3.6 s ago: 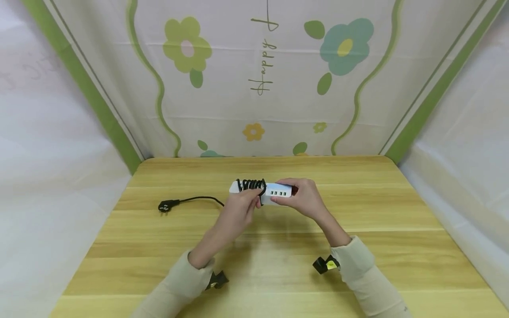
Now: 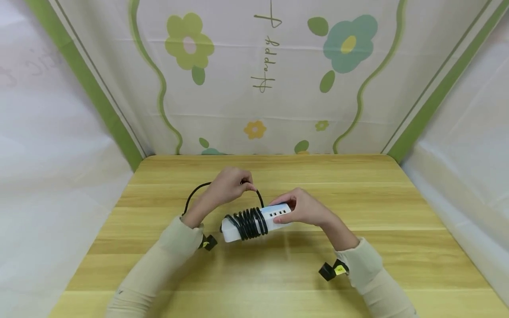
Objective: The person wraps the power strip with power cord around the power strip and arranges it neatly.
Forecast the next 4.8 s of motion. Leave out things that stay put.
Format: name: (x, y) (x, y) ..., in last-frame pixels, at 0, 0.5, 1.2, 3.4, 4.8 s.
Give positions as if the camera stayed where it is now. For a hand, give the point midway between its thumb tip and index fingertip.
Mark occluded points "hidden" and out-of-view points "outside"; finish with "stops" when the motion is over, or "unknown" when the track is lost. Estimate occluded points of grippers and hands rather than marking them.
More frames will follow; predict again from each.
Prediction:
white power strip with black cord: (256, 222) (261, 202) (277, 173) (264, 188) (265, 195)
left hand: (254, 191) (260, 191) (269, 216) (266, 187) (270, 188)
right hand: (270, 217) (274, 202) (292, 174) (283, 188) (277, 195)

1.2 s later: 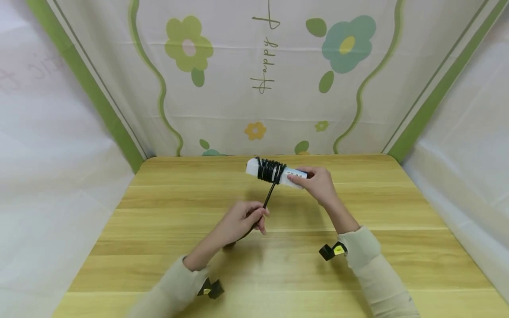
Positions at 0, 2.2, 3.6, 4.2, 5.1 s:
white power strip with black cord: (276, 173) (264, 188) (265, 196) (270, 183) (264, 182)
left hand: (268, 217) (266, 188) (269, 189) (278, 206) (276, 199)
right hand: (291, 174) (282, 189) (276, 195) (283, 182) (279, 183)

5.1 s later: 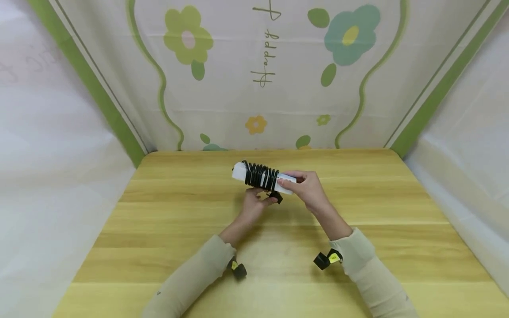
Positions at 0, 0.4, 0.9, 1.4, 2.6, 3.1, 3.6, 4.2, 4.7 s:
white power strip with black cord: (264, 178) (267, 184) (264, 196) (257, 185) (259, 195) (260, 201) (261, 203) (260, 204) hidden
left hand: (277, 195) (269, 203) (248, 194) (240, 186) (244, 196) (247, 202) (248, 204) (243, 206) unknown
right hand: (279, 179) (282, 184) (280, 193) (286, 182) (282, 216) (284, 221) (281, 221) (277, 220) unknown

